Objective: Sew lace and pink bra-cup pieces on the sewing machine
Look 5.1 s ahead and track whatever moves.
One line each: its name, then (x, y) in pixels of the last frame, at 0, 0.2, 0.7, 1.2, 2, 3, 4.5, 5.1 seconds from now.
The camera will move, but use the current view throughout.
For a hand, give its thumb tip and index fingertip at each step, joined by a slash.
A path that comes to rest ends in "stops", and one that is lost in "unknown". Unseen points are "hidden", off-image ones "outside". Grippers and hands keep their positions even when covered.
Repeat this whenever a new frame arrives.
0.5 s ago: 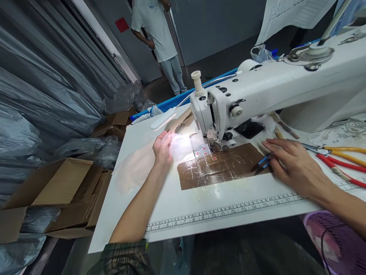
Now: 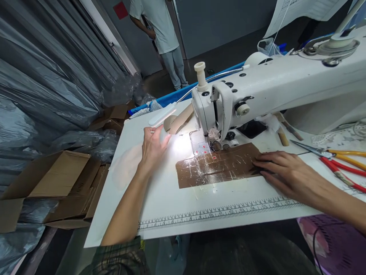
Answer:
sheer pale mesh fabric piece: (180, 145) (190, 148) (185, 153) (196, 160) (192, 169) (200, 172) (201, 170) (197, 171)
pinkish-beige bra-cup piece: (179, 121) (179, 121) (179, 121) (179, 121) (179, 121) (189, 141) (187, 136) (183, 141)
blue thread snips: (257, 170) (259, 169) (245, 173) (220, 158) (216, 157) (211, 158) (268, 139) (268, 139)
left hand: (172, 138)/(167, 128) (190, 145)/(188, 145) (205, 176)/(203, 164) (200, 174)/(204, 170) (204, 190)/(208, 180) (206, 178)/(203, 156) (193, 166)/(201, 150) (197, 162)/(194, 154)
right hand: (263, 174)/(254, 166) (263, 173)/(258, 169) (241, 176)/(229, 167) (222, 165)/(216, 154) (220, 162)/(216, 155) (209, 157)/(221, 168) (206, 159)/(205, 160) (217, 163)/(219, 165)

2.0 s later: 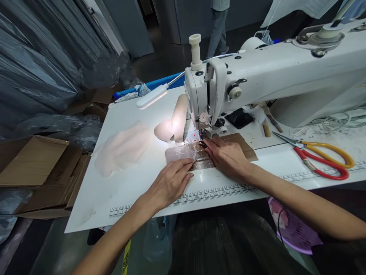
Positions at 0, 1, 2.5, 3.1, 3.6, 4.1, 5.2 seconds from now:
sheer pale mesh fabric piece: (181, 155) (188, 160) (189, 157) (185, 158) (184, 158) (184, 156) hidden
pinkish-beige bra-cup piece: (174, 124) (180, 127) (178, 123) (174, 128) (175, 127) (177, 129) (189, 127)
blue thread snips: (204, 145) (200, 146) (252, 130) stops
left hand: (191, 175)/(196, 166) (194, 164)/(192, 144) (182, 153)/(191, 138) (186, 149)/(184, 142) (179, 147)/(182, 148) (181, 148)/(184, 142) (241, 161)/(277, 164)
right hand: (208, 150)/(204, 143) (198, 144)/(209, 155) (194, 147)/(194, 149) (205, 149)/(207, 151) (190, 145)/(182, 133) (185, 139)/(184, 141) outside

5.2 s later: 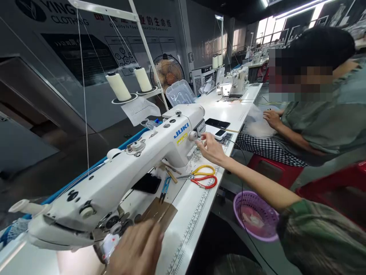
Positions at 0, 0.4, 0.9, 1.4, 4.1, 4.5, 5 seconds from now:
pinkish-beige bra-cup piece: (83, 261) (92, 250) (92, 250) (92, 250) (75, 267) (71, 262) (85, 263)
left hand: (154, 243)/(168, 228) (189, 160)/(195, 157) (190, 163)/(196, 161) (189, 163)/(196, 160) (122, 241)/(124, 243) (109, 250)/(115, 250) (114, 241)/(121, 236)
right hand: (196, 141)/(200, 138) (187, 134)/(194, 133) (190, 131)/(193, 133) (190, 132)/(193, 133) unknown

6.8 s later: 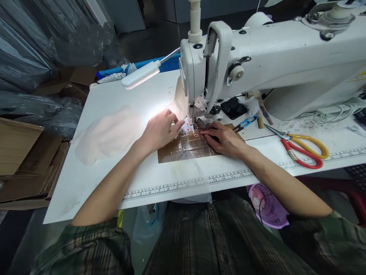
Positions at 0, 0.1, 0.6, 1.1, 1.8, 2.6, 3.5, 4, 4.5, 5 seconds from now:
sheer pale mesh fabric piece: (182, 137) (183, 145) (185, 144) (193, 147) (190, 141) (195, 140) (194, 140) (194, 143) (196, 144) (191, 147)
left hand: (183, 127)/(177, 131) (185, 150)/(174, 151) (182, 133)/(182, 128) (192, 142)/(191, 141) (191, 140)/(189, 132) (193, 140)/(193, 143) (193, 142)/(192, 144) (193, 142)/(193, 143) (196, 145)/(198, 146) (194, 150)/(194, 146)
right hand: (206, 138)/(199, 134) (205, 138)/(199, 135) (206, 138)/(198, 135) (200, 144)/(196, 137) (195, 136)/(197, 138) (200, 134)/(202, 137) (206, 134)/(208, 134) (193, 141)/(197, 143) (205, 137)/(205, 139) (208, 141)/(209, 138)

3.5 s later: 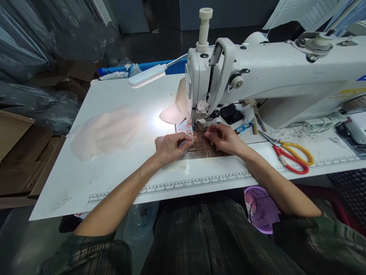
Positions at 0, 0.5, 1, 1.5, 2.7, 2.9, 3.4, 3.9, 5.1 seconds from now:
sheer pale mesh fabric piece: (193, 141) (192, 144) (194, 146) (189, 147) (197, 144) (194, 145) (187, 147) (183, 141) (175, 145)
left hand: (192, 143)/(190, 145) (191, 143)/(191, 145) (194, 146)/(196, 148) (193, 151)/(193, 147) (201, 160)/(198, 154) (198, 150)/(194, 151) (184, 146)/(181, 148) (179, 140)/(180, 132) (194, 161)/(191, 158)
right hand: (204, 136)/(206, 137) (192, 143)/(196, 145) (203, 139)/(204, 142) (206, 143)/(206, 141) (206, 138)/(206, 147) (219, 130)/(219, 139) (196, 154)/(198, 144) (200, 141)/(200, 143) (212, 146)/(206, 145)

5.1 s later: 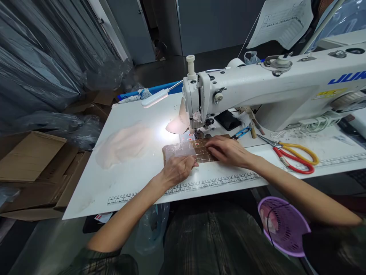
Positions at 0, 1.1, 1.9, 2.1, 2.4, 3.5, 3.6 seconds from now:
sheer pale mesh fabric piece: (180, 151) (185, 150) (187, 143) (188, 145) stops
pinkish-beige bra-cup piece: (178, 122) (181, 119) (184, 111) stops
left hand: (197, 163)/(195, 161) (189, 120)/(193, 121) (180, 146)/(180, 141) (183, 146)/(184, 144) (191, 145)/(190, 141) (194, 147)/(196, 138) (194, 147)/(196, 138)
right hand: (211, 149)/(207, 149) (236, 227)/(239, 230) (198, 142)/(191, 140) (202, 143)/(193, 141) (201, 150)/(193, 149) (204, 148)/(196, 146) (204, 148)/(196, 147)

